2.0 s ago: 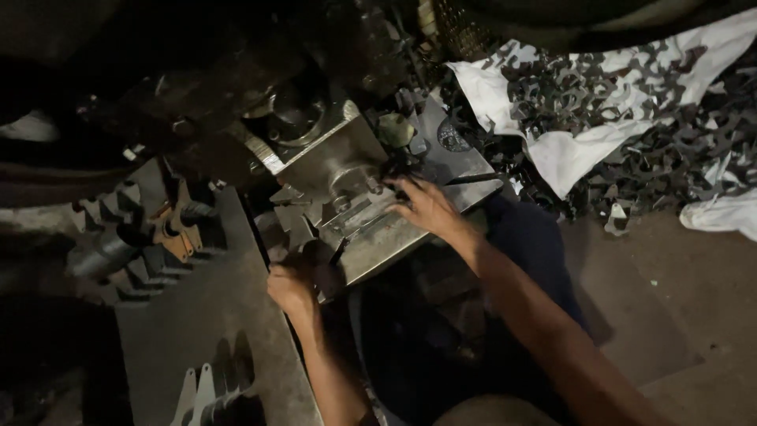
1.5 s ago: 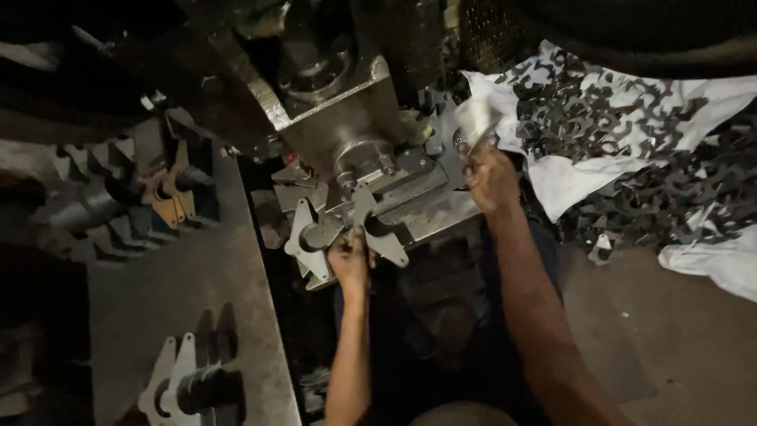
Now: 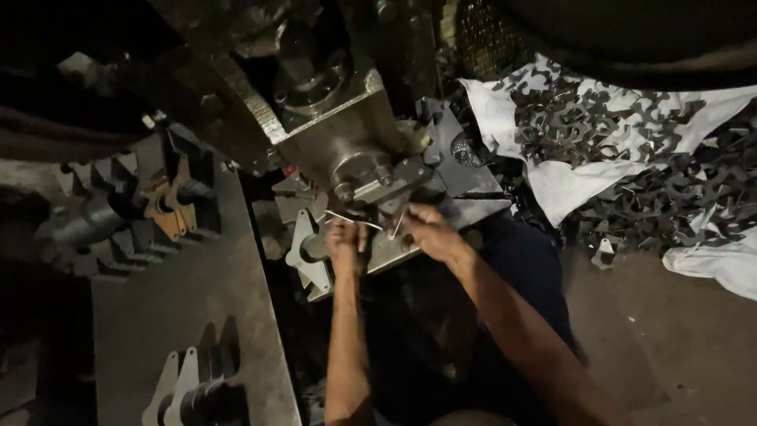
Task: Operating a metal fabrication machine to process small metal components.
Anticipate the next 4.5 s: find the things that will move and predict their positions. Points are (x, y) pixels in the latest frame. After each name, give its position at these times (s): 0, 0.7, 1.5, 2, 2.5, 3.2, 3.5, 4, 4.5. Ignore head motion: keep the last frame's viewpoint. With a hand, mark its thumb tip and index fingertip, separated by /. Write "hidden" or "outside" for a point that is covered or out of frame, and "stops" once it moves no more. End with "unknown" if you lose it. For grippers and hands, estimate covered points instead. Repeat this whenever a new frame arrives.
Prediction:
flat gray notched metal plate: (358, 221) (381, 203) (407, 189) hidden hidden hidden hidden hidden hidden
flat gray notched metal plate: (303, 252) (303, 252) (333, 271) (355, 244) (360, 240) (348, 230) (390, 205) (390, 205) (397, 228)
flat gray notched metal plate: hidden hidden (298, 267) (298, 267) (298, 267) (298, 267) (298, 267) (298, 267) (296, 297)
left hand: (354, 220)/(354, 216) (328, 284)/(305, 275) (319, 271)/(310, 276) (340, 232)/(346, 251) (355, 242)/(354, 252) (346, 229)/(346, 230) (376, 253)/(379, 245) (330, 278)/(314, 268) (276, 280)/(284, 287)
right hand: (400, 216)/(391, 217) (401, 236)/(386, 230) (420, 213)/(408, 200) (390, 228)/(383, 241) (374, 238)/(373, 251) (403, 222)/(385, 217) (397, 240)/(384, 232) (404, 237)/(391, 233) (386, 235)/(393, 212)

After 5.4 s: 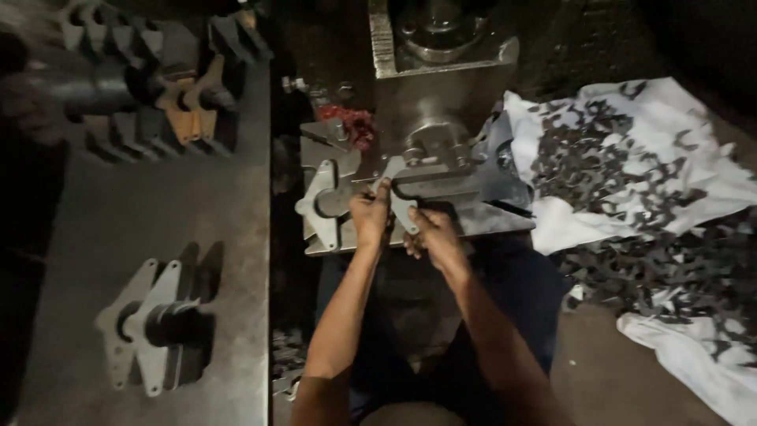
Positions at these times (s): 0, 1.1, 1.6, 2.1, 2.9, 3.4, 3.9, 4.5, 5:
flat gray notched metal plate: (394, 194) hidden hidden hidden (421, 177) (458, 153) stops

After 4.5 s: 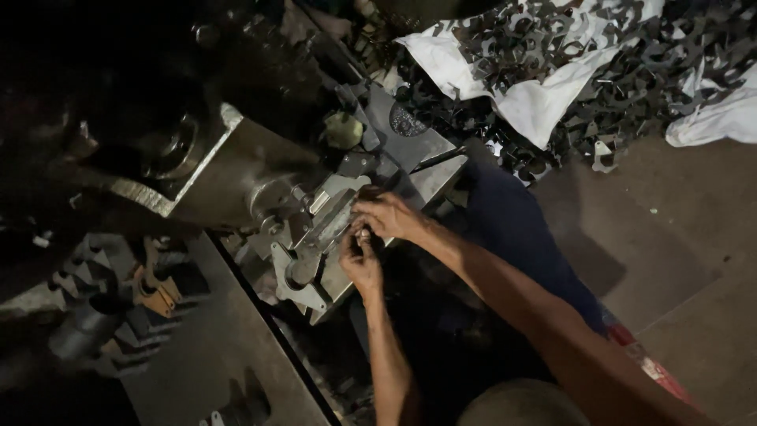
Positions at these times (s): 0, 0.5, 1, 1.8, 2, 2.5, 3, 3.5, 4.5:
flat gray notched metal plate: (337, 188) (337, 188) (354, 180) hidden hidden hidden hidden hidden hidden
flat gray notched metal plate: (290, 282) (290, 282) (298, 276) (322, 238) (320, 227) (318, 225) (314, 238) (320, 224) (334, 183)
left hand: (364, 229)/(361, 223) (307, 265)/(295, 264) (285, 260)/(277, 283) (307, 242)/(313, 253) (299, 224)/(308, 233) (309, 233)/(314, 241) (330, 254)/(323, 253) (306, 234)/(302, 225) (323, 272)/(309, 272)
right hand: (363, 215)/(355, 207) (366, 212)/(356, 202) (362, 195)/(355, 168) (360, 206)/(359, 229) (339, 230)/(345, 247) (340, 225)/(347, 243) (331, 226)/(337, 242) (354, 201)/(339, 207) (360, 223)/(344, 223)

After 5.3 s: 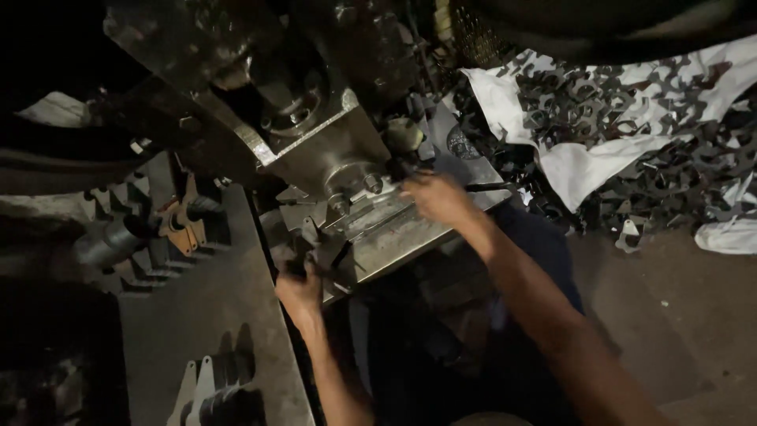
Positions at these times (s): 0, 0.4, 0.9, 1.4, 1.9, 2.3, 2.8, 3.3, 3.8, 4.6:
flat gray notched metal plate: (325, 258) (351, 228) (351, 227) (346, 223) (360, 215) (365, 223) (391, 180) (391, 180) (391, 180) hidden
flat gray notched metal plate: (309, 234) (309, 234) (309, 234) (309, 234) (309, 234) (309, 234) (309, 234) (309, 234) (314, 272) (349, 246)
left hand: (311, 263)/(304, 267) (349, 225)/(351, 240) (351, 212)/(352, 228) (372, 255)/(364, 252) (354, 218)/(352, 214) (368, 236)/(367, 235) (365, 240)/(367, 240) (357, 244)/(356, 243) (302, 259)/(292, 276) (341, 250)/(336, 250)
right hand: (422, 194)/(408, 183) (449, 162)/(416, 178) (378, 224)/(377, 235) (382, 215)/(376, 226) (403, 201)/(389, 196) (387, 240)/(384, 243) (395, 222)/(383, 217) (400, 219)/(385, 219) (402, 211)/(393, 196) (472, 158)/(441, 166)

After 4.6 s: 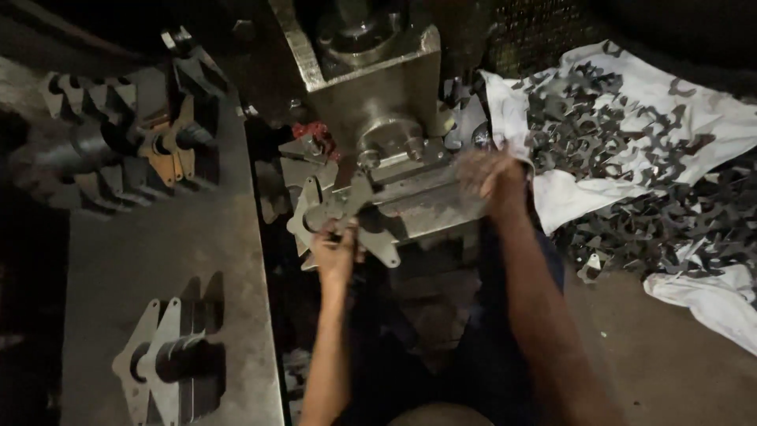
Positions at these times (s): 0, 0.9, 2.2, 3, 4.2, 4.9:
flat gray notched metal plate: (362, 220) (371, 206) (416, 165) (426, 168) hidden hidden
flat gray notched metal plate: (303, 218) (303, 218) (303, 218) (319, 243) (367, 208) (366, 199)
left hand: (353, 222)/(347, 221) (370, 233)/(367, 239) (390, 234)/(390, 226) (305, 232)/(299, 247) (366, 206)/(367, 226) (376, 211)/(365, 189)
right hand: (505, 157)/(470, 159) (387, 214)/(383, 229) (416, 205)/(403, 200) (419, 192)/(428, 164) (387, 222)/(382, 233) (407, 216)/(399, 226)

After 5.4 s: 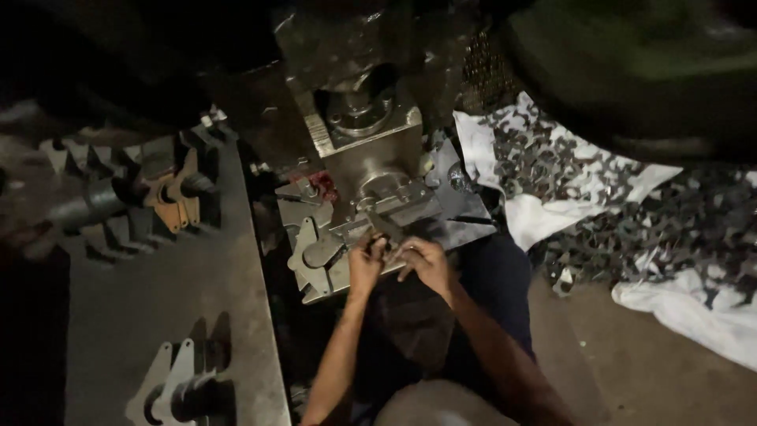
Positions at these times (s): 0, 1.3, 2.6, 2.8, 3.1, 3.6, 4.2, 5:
flat gray notched metal plate: (383, 231) (415, 211) hidden hidden hidden hidden hidden hidden
flat gray notched metal plate: (303, 258) (312, 280) (360, 243) (358, 242) (365, 243) (367, 242) (400, 222) (413, 208)
flat gray notched metal plate: hidden (300, 264) (300, 264) (300, 264) (300, 264) (300, 264) (300, 264) (310, 282)
left hand: (382, 239)/(382, 240) (303, 268)/(292, 283) (358, 259)/(359, 269) (365, 275)/(362, 277) (371, 258)/(355, 240) (362, 247)/(358, 239) (328, 285)/(317, 279) (299, 278)/(294, 289)
right hand: (405, 248)/(398, 248) (412, 228)/(413, 210) (376, 249)/(374, 262) (378, 243)/(373, 253) (399, 237)/(384, 254) (399, 255)/(393, 255) (399, 262)/(390, 255) (418, 227)/(407, 215)

